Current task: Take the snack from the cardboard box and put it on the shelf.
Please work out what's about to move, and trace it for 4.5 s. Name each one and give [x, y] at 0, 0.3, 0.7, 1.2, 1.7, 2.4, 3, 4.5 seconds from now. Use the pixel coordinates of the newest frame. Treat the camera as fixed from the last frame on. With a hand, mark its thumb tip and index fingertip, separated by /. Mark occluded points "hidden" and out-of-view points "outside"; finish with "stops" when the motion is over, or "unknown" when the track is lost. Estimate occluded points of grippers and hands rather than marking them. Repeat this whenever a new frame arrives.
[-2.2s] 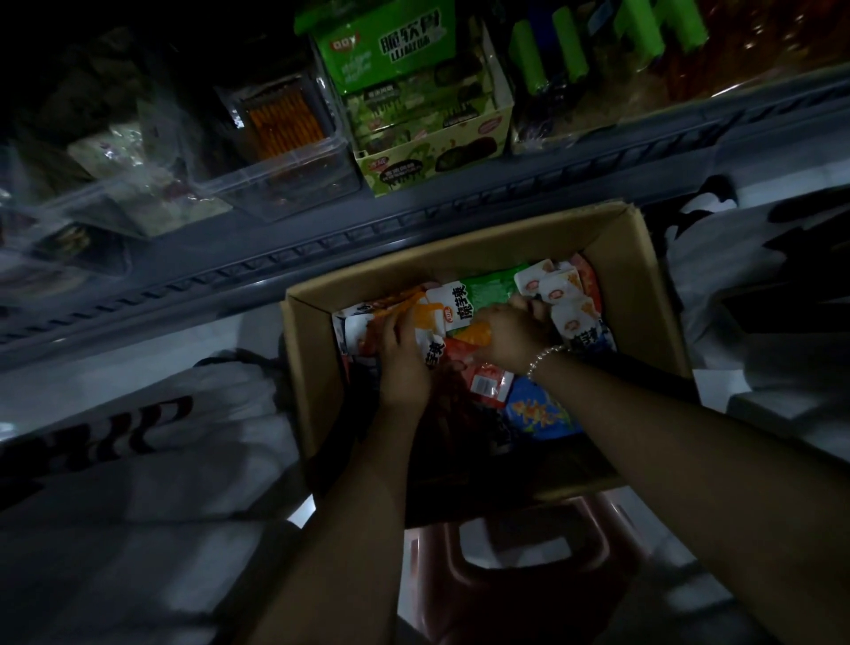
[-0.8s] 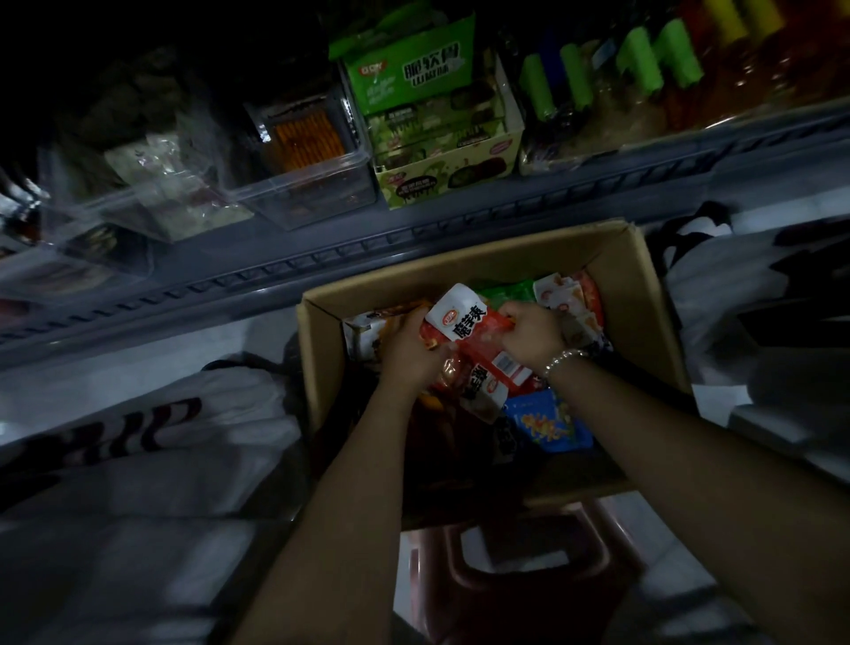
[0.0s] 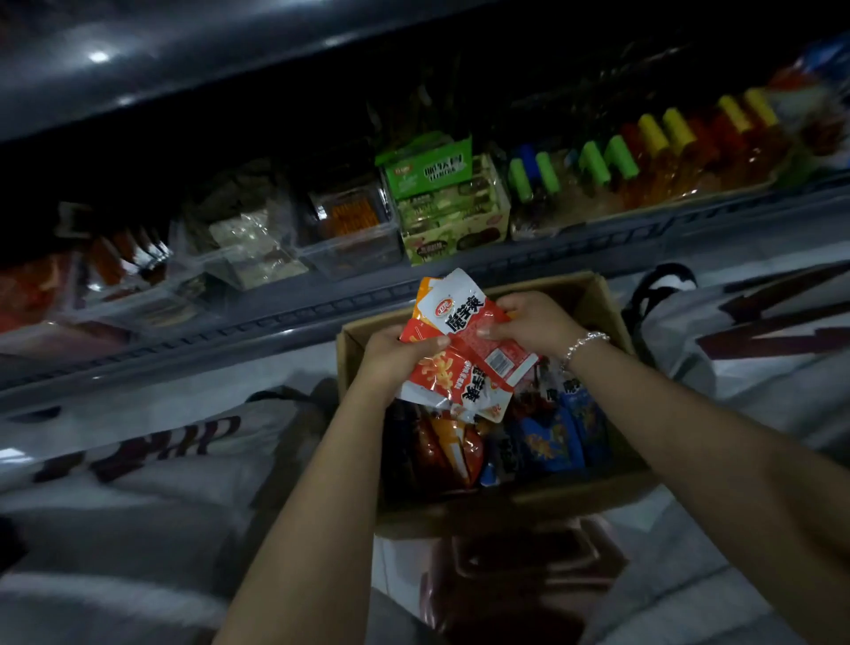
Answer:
red snack packets: [470, 335] [470, 245] [472, 203] [479, 204] [481, 180] [515, 126] [501, 140] [401, 177]
orange snack packets: [428, 295] [401, 250] [360, 217] [344, 211] [319, 176] [290, 188] [346, 188] [311, 173]
left hand: [450, 345]/[436, 341] [433, 285]/[432, 285] [399, 274]/[395, 265] [386, 243]/[374, 247] [348, 205]/[361, 197] [359, 199]/[350, 180] [382, 202]/[398, 205] [386, 175]/[388, 178]
right hand: [475, 334]/[480, 326] [464, 242]/[466, 230] [459, 206]/[454, 202] [466, 204]/[466, 188] [468, 176]/[483, 130] [499, 124]/[520, 103] [504, 135]/[510, 91] [413, 196]/[408, 117]

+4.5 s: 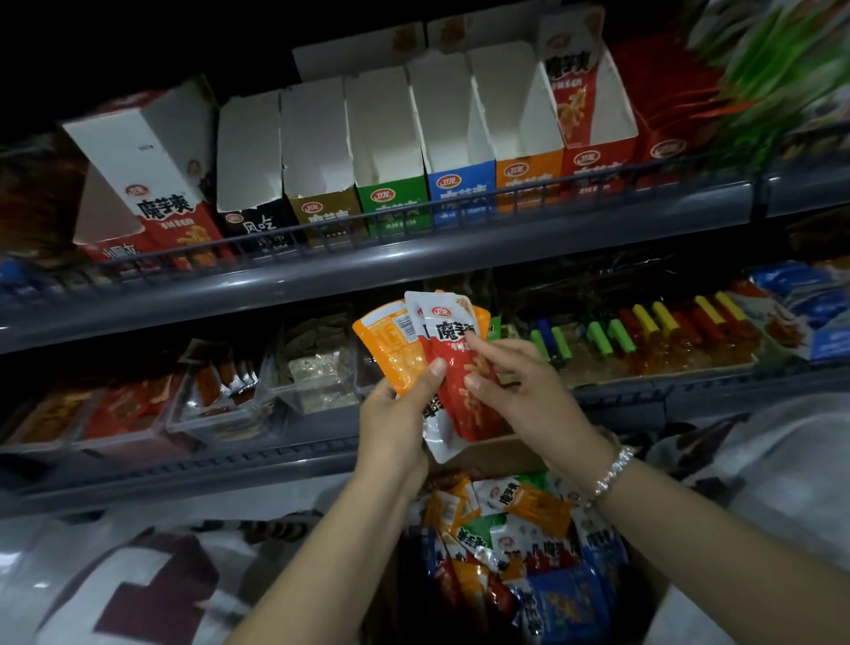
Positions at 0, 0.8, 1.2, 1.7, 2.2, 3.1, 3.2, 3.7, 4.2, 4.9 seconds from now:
red snack packets: [460, 367] [522, 349] [514, 348] [518, 339] [506, 351] [512, 341] [509, 338] [535, 336] [512, 348] [561, 183]
orange snack packets: [401, 356] [426, 356] [442, 364] [437, 375] [433, 370] [438, 411] [441, 426] [454, 357] [427, 344] [465, 188]
left hand: [449, 363]/[448, 360] [430, 359]/[431, 347] [454, 375]/[452, 362] [448, 362]/[452, 358] [451, 350]/[431, 338] [454, 400]/[464, 393] [464, 415]/[476, 401] [442, 363]/[444, 350] [425, 343]/[416, 316] [473, 170]/[469, 154]
right hand: [464, 373]/[463, 325] [505, 351]/[508, 333] [494, 352]/[507, 326] [500, 344]/[512, 314] [485, 361]/[496, 325] [505, 338]/[502, 316] [507, 339]/[499, 316] [525, 326]/[529, 313] [506, 334]/[512, 317] [548, 179]/[566, 150]

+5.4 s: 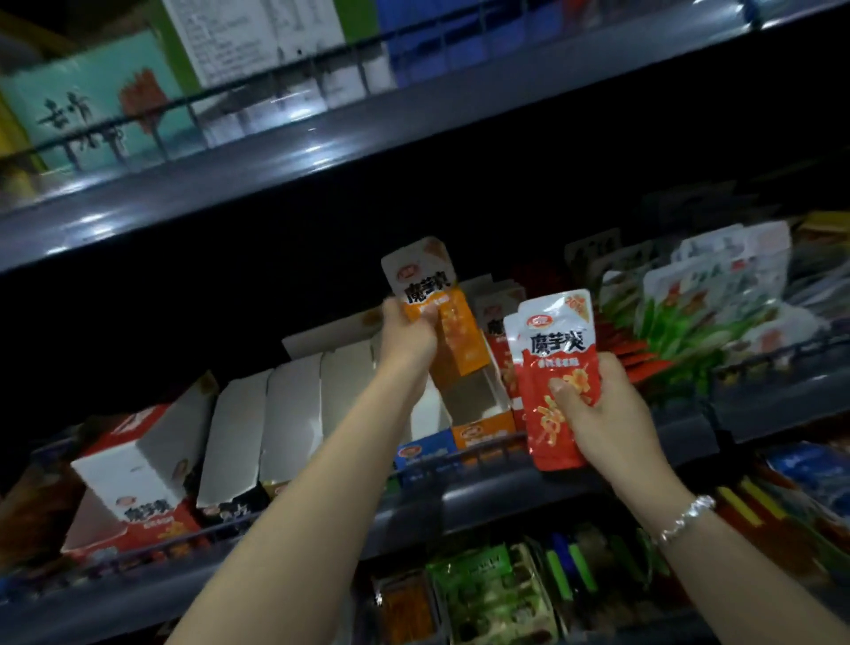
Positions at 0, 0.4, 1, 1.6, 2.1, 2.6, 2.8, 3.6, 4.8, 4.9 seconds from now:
red snack packets: [558, 380] [543, 392] [538, 399] [540, 398] [518, 380] [491, 300] [507, 317] [511, 349] [508, 375] [508, 375]
orange snack packets: [440, 310] [447, 316] [456, 358] [455, 356] [458, 371] stops
left hand: [426, 300]/[418, 302] [439, 317]/[440, 318] [437, 345]/[432, 336] [435, 325]/[436, 332] [517, 351]/[500, 329] [483, 275]/[456, 259] [503, 297]/[482, 283] [502, 327]/[482, 298] outside/[447, 597] outside
right hand: [552, 375]/[565, 362] [535, 387]/[545, 372] [533, 388]/[542, 377] [533, 384]/[540, 369] [512, 385]/[522, 349] [536, 390]/[542, 352] [528, 408]/[527, 390] [530, 453]/[533, 404] outside outside

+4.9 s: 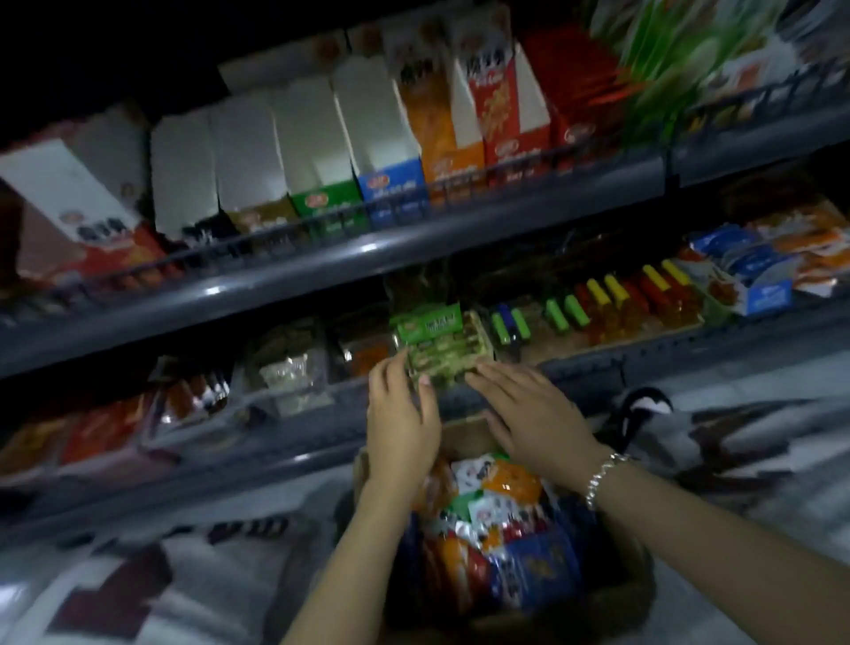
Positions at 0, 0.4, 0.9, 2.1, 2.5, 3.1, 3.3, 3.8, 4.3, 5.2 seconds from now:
blue snack packet: hidden hidden [406, 519] [410, 527] [419, 527] [444, 517] [445, 519] [477, 502] [469, 476] [444, 361]
orange snack packet: hidden hidden hidden hidden hidden [427, 488] [444, 479] [463, 464] [452, 444] [412, 346]
orange snack packet: hidden hidden hidden [450, 546] [455, 542] [471, 516] [478, 501] [502, 487] [502, 483] [497, 371]
red snack packet: hidden hidden hidden hidden hidden hidden hidden hidden [447, 544] [465, 445]
red snack packets: hidden hidden hidden hidden hidden [494, 538] [503, 524] [529, 516] [537, 503] [512, 425]
left hand: [423, 373]/[409, 346] [432, 480]/[423, 471] [445, 520]/[425, 498] [423, 556]/[415, 530] [427, 553]/[422, 534] [441, 523]/[433, 512] [447, 514]/[441, 500] [479, 484]/[458, 459] [466, 455]/[442, 462] [423, 382]/[412, 373]
right hand: [484, 407]/[474, 380] [489, 511]/[482, 478] [502, 515]/[506, 473] [445, 560]/[455, 533] [445, 557]/[453, 527] [462, 517]/[467, 502] [476, 503]/[472, 491] [502, 488]/[496, 485] [506, 468]/[494, 465] [471, 380]/[462, 371]

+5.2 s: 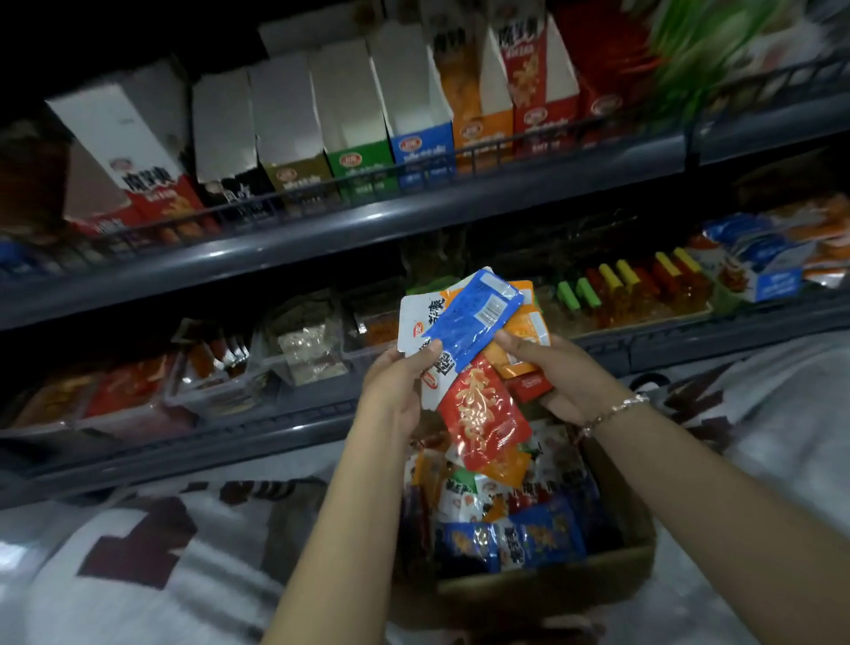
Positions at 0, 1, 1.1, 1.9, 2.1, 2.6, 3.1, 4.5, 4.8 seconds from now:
blue snack packet: [465, 330] [374, 147] [369, 141] [367, 130] [368, 135] [372, 150] [382, 181] [358, 169] [348, 158]
orange snack packet: [436, 314] [327, 142] [320, 136] [305, 151] [304, 155] [310, 158] [313, 179] [292, 177] [291, 174]
orange snack packet: [518, 335] [434, 185] [427, 176] [412, 170] [412, 172] [417, 194] [391, 251] [376, 245] [377, 242]
red snack packet: [481, 412] [415, 279] [410, 277] [400, 257] [401, 261] [408, 285] [364, 445] hidden hidden
red snack packets: [530, 386] hidden hidden hidden hidden hidden [379, 288] [369, 290] [370, 286]
left hand: [446, 345]/[433, 342] [362, 179]/[364, 171] [358, 173]/[356, 165] [315, 165]/[333, 160] [317, 164]/[335, 162] [328, 184]/[337, 171] [342, 211]/[335, 200] [316, 187]/[334, 182] [308, 180]/[329, 175]
right hand: [494, 341]/[483, 337] [398, 160]/[454, 87] [380, 166]/[431, 51] [381, 141]/[387, 101] [378, 143]/[395, 102] [378, 191]/[395, 124] [389, 224]/[407, 145] [347, 223]/[359, 146] [344, 200]/[351, 155]

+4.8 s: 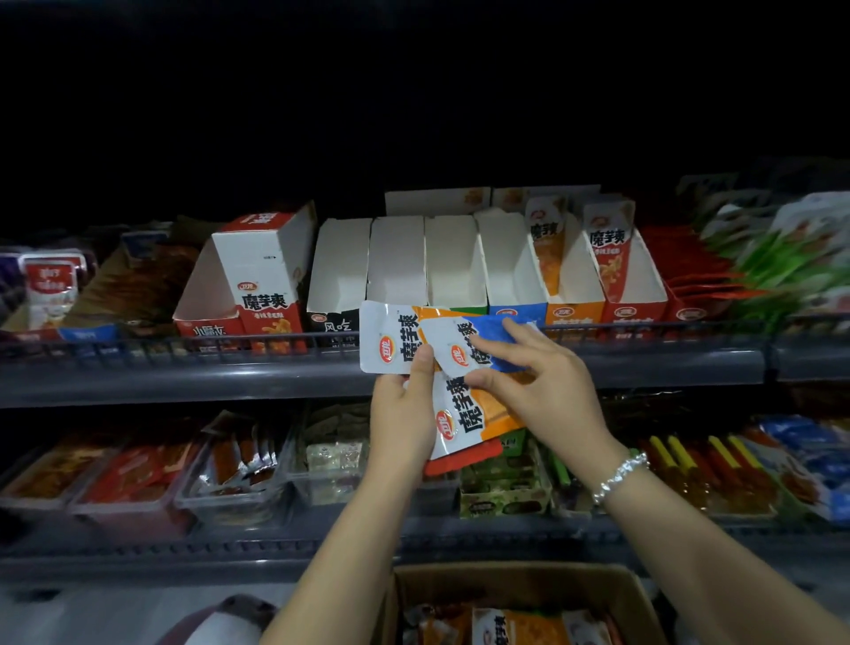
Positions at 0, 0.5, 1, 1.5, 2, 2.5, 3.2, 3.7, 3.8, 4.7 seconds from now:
blue snack packet: [481, 342] [517, 303] [531, 218] [505, 248] [499, 248] [497, 246] [506, 236] stops
orange snack packet: [409, 332] [441, 329] [436, 302] [443, 284] [443, 285] [441, 286] [518, 279] [508, 355] [510, 356] [498, 325]
orange snack packet: [478, 412] [496, 402] [475, 377] [484, 347] [487, 350] [487, 348] [505, 390] [477, 385] [479, 385] hidden
red snack packets: [464, 457] [444, 442] [426, 409] [442, 379] [444, 382] [443, 383] [462, 318] [443, 312] [444, 311] [456, 331]
left hand: [425, 342]/[442, 338] [433, 326]/[445, 350] [426, 307]/[431, 333] [434, 287]/[441, 314] [432, 289]/[444, 306] [432, 290]/[441, 309] [464, 310]/[467, 312] [441, 297]/[451, 315] [440, 279]/[450, 302] [485, 309]/[458, 290]
right hand: [463, 375]/[469, 326] [528, 270]/[526, 281] [548, 186]/[551, 181] [495, 222]/[515, 225] [498, 202]/[498, 192] [503, 212]/[504, 183] [524, 294]/[536, 275] [523, 367]/[520, 353] [526, 368]/[515, 356] [529, 334]/[513, 307]

